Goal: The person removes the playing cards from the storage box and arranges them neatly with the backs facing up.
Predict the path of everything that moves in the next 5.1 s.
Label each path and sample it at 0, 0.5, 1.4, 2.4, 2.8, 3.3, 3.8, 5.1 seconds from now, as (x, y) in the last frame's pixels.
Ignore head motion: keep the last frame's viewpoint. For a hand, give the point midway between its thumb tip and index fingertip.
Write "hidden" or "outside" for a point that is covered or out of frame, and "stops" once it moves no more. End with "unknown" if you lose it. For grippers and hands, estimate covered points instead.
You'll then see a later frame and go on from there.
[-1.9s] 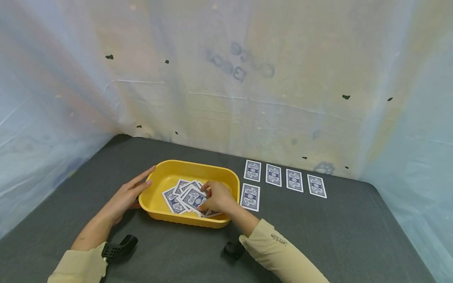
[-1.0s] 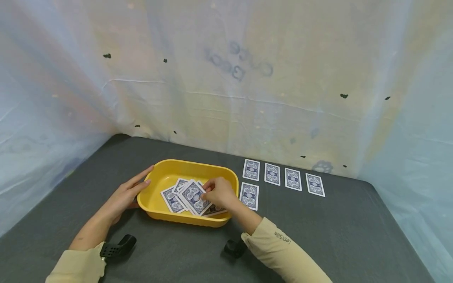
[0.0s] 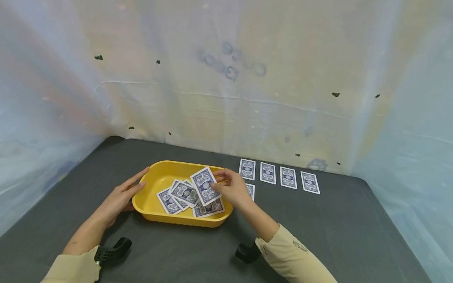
blue-backed playing card: (206, 186) (223, 182) (242, 184) (256, 191) (261, 194) (267, 198) stops
right hand: (209, 181) (229, 171) (246, 178) (260, 184) (265, 189) (270, 193) (271, 195) (267, 194)

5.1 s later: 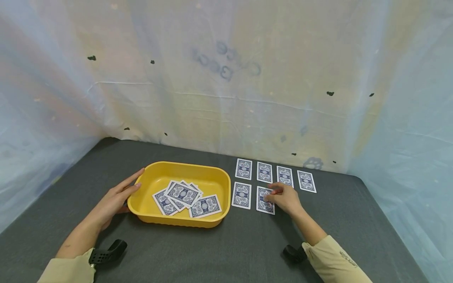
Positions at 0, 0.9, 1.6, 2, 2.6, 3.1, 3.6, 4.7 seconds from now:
right hand: (264, 194) (238, 178) (214, 175) (201, 177) (182, 186) (179, 191) (183, 197) (193, 188)

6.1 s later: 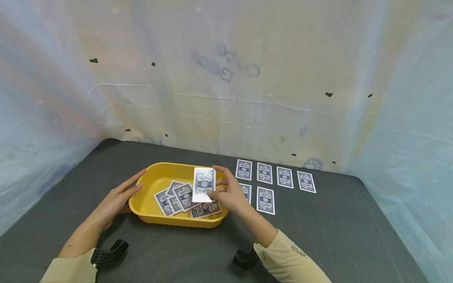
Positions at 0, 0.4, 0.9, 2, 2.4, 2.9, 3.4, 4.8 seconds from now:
blue-backed playing card: (204, 185) (213, 182) (225, 182) (252, 188) (260, 190) (269, 193) (276, 198) (288, 203)
right hand: (206, 181) (216, 179) (227, 179) (255, 184) (263, 187) (272, 189) (280, 194) (290, 199)

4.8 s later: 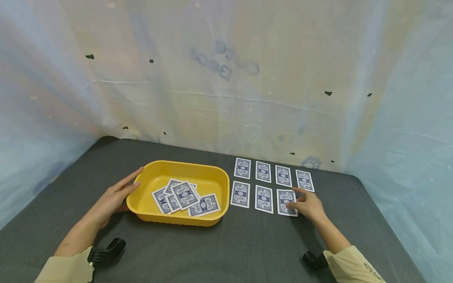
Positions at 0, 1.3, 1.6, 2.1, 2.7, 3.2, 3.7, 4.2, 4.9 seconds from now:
right hand: (288, 198) (267, 185) (252, 178) (232, 173) (213, 172) (197, 177) (186, 183) (180, 188) (181, 193)

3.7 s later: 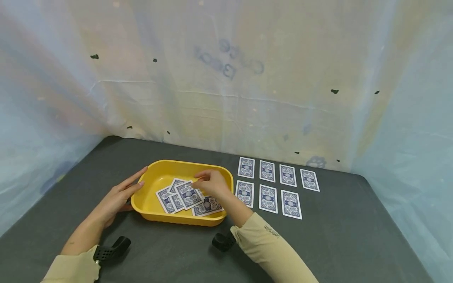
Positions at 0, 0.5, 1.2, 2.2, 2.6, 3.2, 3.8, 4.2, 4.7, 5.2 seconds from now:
blue-backed playing card: (189, 195) (188, 194) (188, 195) (197, 193) (202, 189) (206, 185) (213, 185) (220, 184) (227, 185) (234, 185)
right hand: (189, 182) (184, 188) (185, 192) (197, 181) (201, 178) (207, 175) (214, 175) (222, 175) (229, 175) (237, 176)

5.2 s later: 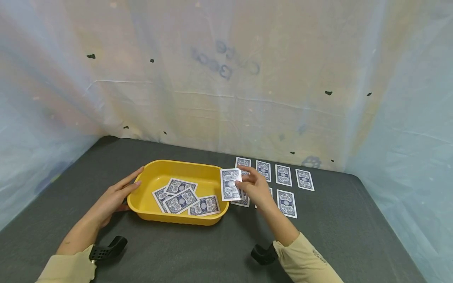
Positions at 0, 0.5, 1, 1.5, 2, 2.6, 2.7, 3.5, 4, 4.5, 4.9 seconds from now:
blue-backed playing card: (231, 185) (240, 186) (248, 187) (260, 189) (269, 191) (281, 195) (283, 195) (298, 203) (305, 205) (310, 207) (311, 208)
right hand: (233, 175) (242, 176) (252, 179) (263, 181) (273, 184) (285, 188) (287, 189) (302, 196) (310, 199) (314, 200) (314, 201)

